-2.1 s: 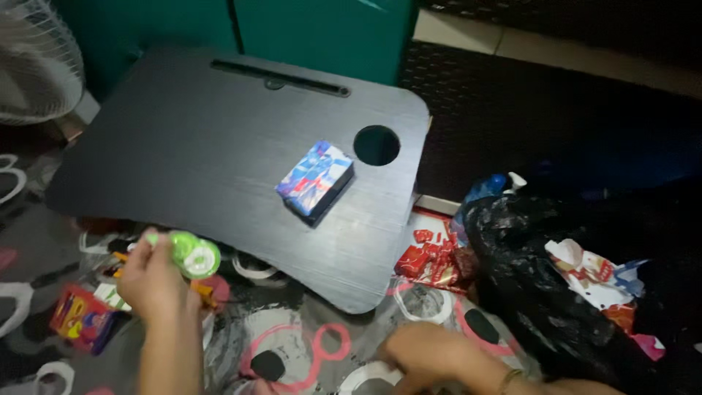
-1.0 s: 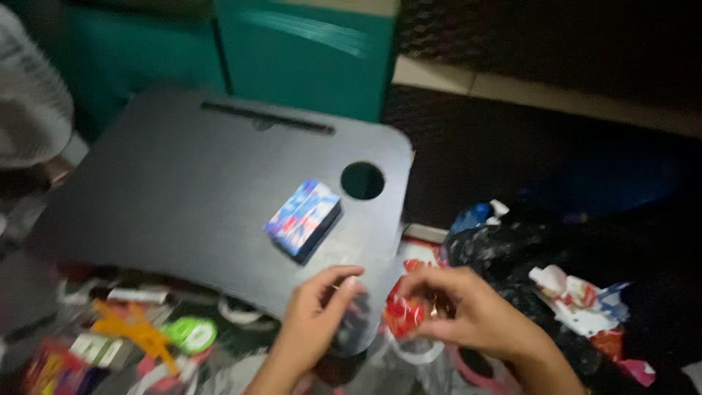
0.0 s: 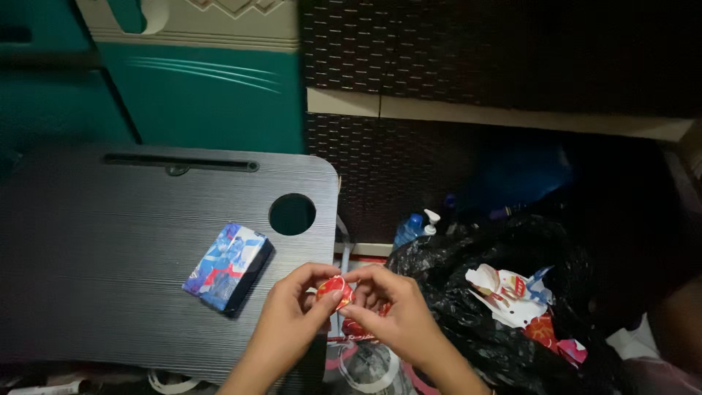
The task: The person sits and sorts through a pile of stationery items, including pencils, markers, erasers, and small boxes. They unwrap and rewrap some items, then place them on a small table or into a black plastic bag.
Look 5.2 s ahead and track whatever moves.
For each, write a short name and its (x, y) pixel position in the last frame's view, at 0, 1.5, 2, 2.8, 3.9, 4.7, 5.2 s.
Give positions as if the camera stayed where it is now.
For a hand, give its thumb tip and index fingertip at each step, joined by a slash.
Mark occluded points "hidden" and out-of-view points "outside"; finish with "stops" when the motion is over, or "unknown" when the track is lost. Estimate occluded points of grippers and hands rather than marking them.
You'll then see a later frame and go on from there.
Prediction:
blue pencil sharpener: (335, 292) (344, 282) (342, 296) (352, 300) (354, 302) (353, 308) (350, 284)
small red and white paper wrapper: (335, 292) (344, 282) (342, 296) (352, 300) (354, 302) (353, 308) (350, 284)
left hand: (339, 295)/(341, 279) (339, 297)/(342, 259) (349, 314)/(343, 273) (358, 314)/(344, 280) (361, 317)/(348, 278) (368, 320)/(350, 306) (354, 299)/(346, 266)
right hand: (346, 311)/(345, 284) (352, 303)/(353, 265) (363, 299)/(358, 283) (375, 288)/(371, 293) (377, 291)/(367, 292) (374, 300)/(381, 306) (423, 251)/(420, 261)

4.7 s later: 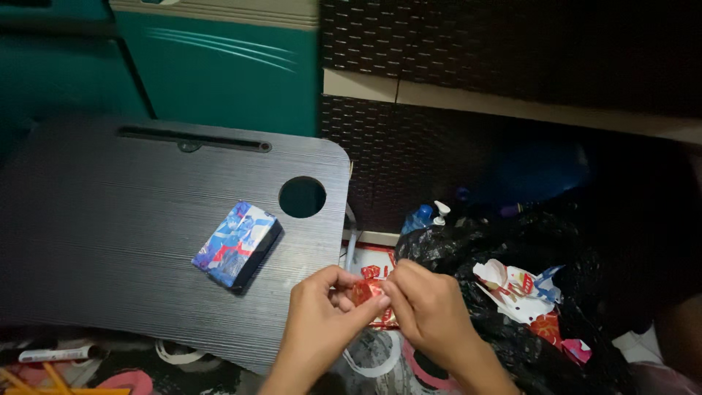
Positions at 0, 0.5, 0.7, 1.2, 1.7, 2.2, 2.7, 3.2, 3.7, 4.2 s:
blue pencil sharpener: (367, 292) (366, 268) (361, 265) (372, 272) (370, 278) (382, 281) (368, 271) (363, 275) (174, 267) outside
small red and white paper wrapper: (367, 292) (366, 268) (361, 265) (372, 272) (370, 278) (382, 283) (381, 267) (383, 272) (504, 260) (497, 264)
torn scrap of wrapping paper: hidden (418, 253) (515, 272) hidden hidden hidden hidden hidden hidden hidden
left hand: (381, 305)/(364, 290) (369, 283)/(362, 251) (357, 276)/(358, 248) (354, 271)/(367, 267) (373, 285)/(368, 279) (370, 280)/(382, 278) (354, 274)/(348, 263) (357, 279)/(358, 270) (156, 277)/(171, 265) outside
right hand: (389, 285)/(395, 292) (438, 241)/(434, 251) (516, 275)/(522, 275) (421, 270)/(421, 241) (382, 289)/(380, 265) (397, 266)/(392, 266) (394, 262)/(381, 265) (394, 267)/(382, 269) (519, 253)/(525, 248) (491, 247)/(500, 245)

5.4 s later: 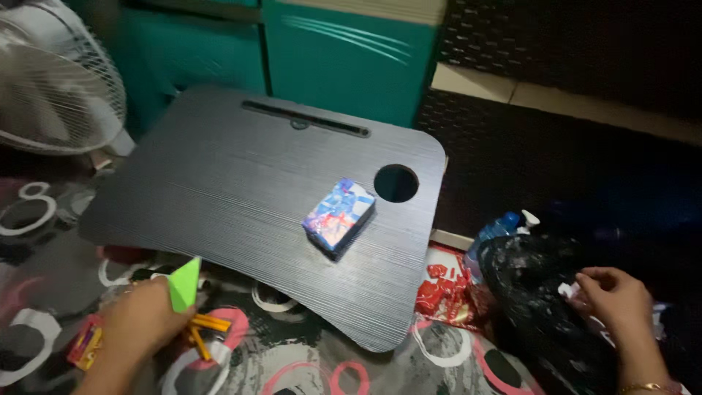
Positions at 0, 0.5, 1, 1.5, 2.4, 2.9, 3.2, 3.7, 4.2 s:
small box wrapped in red paper: (430, 297) (430, 297) (418, 302) (375, 311) (249, 337) (265, 325) (275, 321) (273, 304) (273, 304)
red and gold wrapped packet: hidden hidden hidden hidden hidden hidden (470, 303) (483, 244) (305, 346)
left hand: (194, 309)/(166, 295) (319, 274)/(307, 238) (378, 303)/(382, 252) (384, 302)/(386, 254) (229, 332)/(222, 316) (300, 349)/(279, 307) (305, 345)/(288, 306) (267, 327)/(243, 296) (277, 343)/(255, 303)
right hand: (580, 278)/(586, 275) (500, 267)/(502, 259) (413, 318)/(421, 284) (425, 294)/(431, 273) (265, 365)/(240, 347) (431, 332)/(437, 331) (450, 315)/(449, 310) (460, 274)/(482, 260) (320, 391)/(326, 325)

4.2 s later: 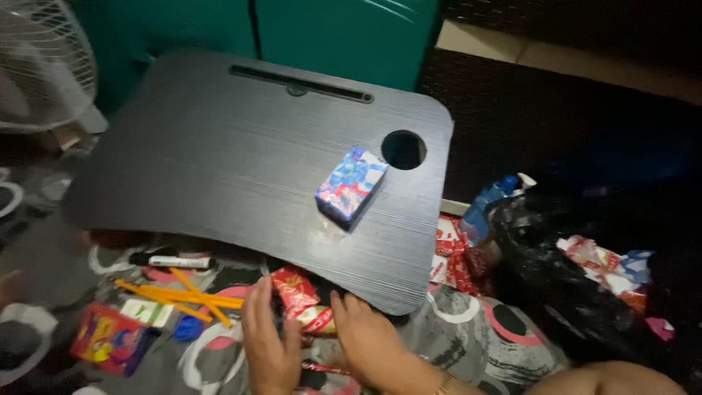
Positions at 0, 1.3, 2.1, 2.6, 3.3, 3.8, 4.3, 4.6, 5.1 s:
red and gold wrapped packet: (316, 319) hidden (329, 310) hidden hidden hidden hidden hidden hidden
long flat red wrapped packet: hidden (429, 244) (474, 203) (322, 317) (325, 323) stops
bunch of red wrapped pencils: hidden hidden (451, 268) (451, 268) (443, 262) (436, 265) (433, 263) (429, 260) (480, 187)
left hand: (293, 318)/(266, 282) (305, 303)/(301, 277) (316, 296)/(301, 271) (245, 320)/(234, 294) (360, 353)/(335, 293) (332, 324)/(326, 307) (332, 322)/(328, 306) (334, 324)/(327, 308) (344, 331)/(321, 292)
right hand: (336, 359)/(336, 297) (424, 247)/(429, 232) (434, 221)/(436, 194) (280, 325)/(275, 298) (435, 251)/(436, 254) (418, 274)/(446, 249) (408, 262)/(444, 250) (427, 263)/(446, 251) (462, 210)/(463, 206)

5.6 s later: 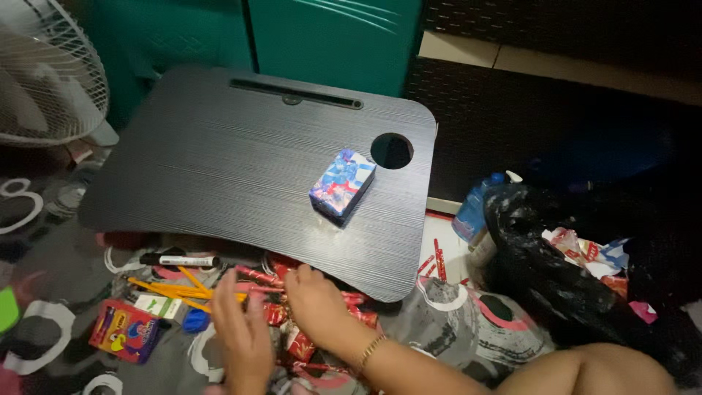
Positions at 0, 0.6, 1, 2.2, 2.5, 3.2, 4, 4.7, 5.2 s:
green correction tape dispenser: (7, 309) hidden hidden (126, 251) (131, 263) (134, 261) hidden hidden hidden
bunch of thin red wrapped sticks: (434, 262) (434, 262) (436, 269) (447, 208) (450, 191) (359, 329) (452, 299) stops
left hand: (250, 302)/(231, 278) (297, 302)/(279, 275) (274, 283)/(258, 276) (136, 263)/(115, 247) (144, 259)/(121, 251) (300, 288)/(292, 262) (391, 337)/(392, 317) (405, 294)/(392, 278) (425, 337)/(421, 327)
right hand: (294, 301)/(292, 283) (439, 263)/(444, 262) (450, 289)/(451, 290) (433, 258)/(445, 253) (450, 216)/(467, 202) (397, 329)/(360, 311) (449, 278)/(451, 277) (430, 316)/(418, 274) (442, 280)/(418, 255)

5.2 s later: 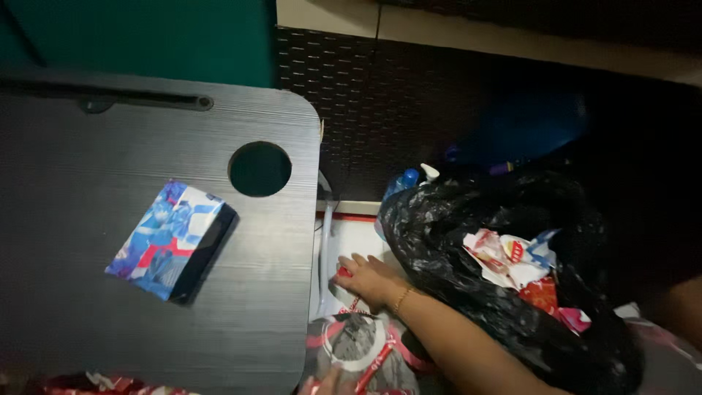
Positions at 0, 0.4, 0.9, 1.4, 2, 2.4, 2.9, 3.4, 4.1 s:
tiny square red wrapped packet: (344, 271) (343, 298) (342, 337) (340, 386) stops
red and gold wrapped pen: hidden (328, 306) (328, 306) (328, 306) (323, 310) hidden hidden hidden (376, 298)
left hand: (358, 381)/(351, 372) (361, 373)/(356, 363) outside/(342, 376) outside/(334, 378) (353, 371)/(356, 357) (355, 372)/(358, 358) (354, 373)/(354, 357) (345, 374)/(343, 356) (342, 387)/(335, 363)
right hand: (369, 309)/(338, 282) (362, 287)/(366, 279) (409, 325)/(407, 312) (353, 310)/(338, 307) (334, 311)/(318, 311) (360, 320)/(335, 327) (355, 327)/(342, 304) (345, 316)/(327, 321) (414, 300)/(419, 292)

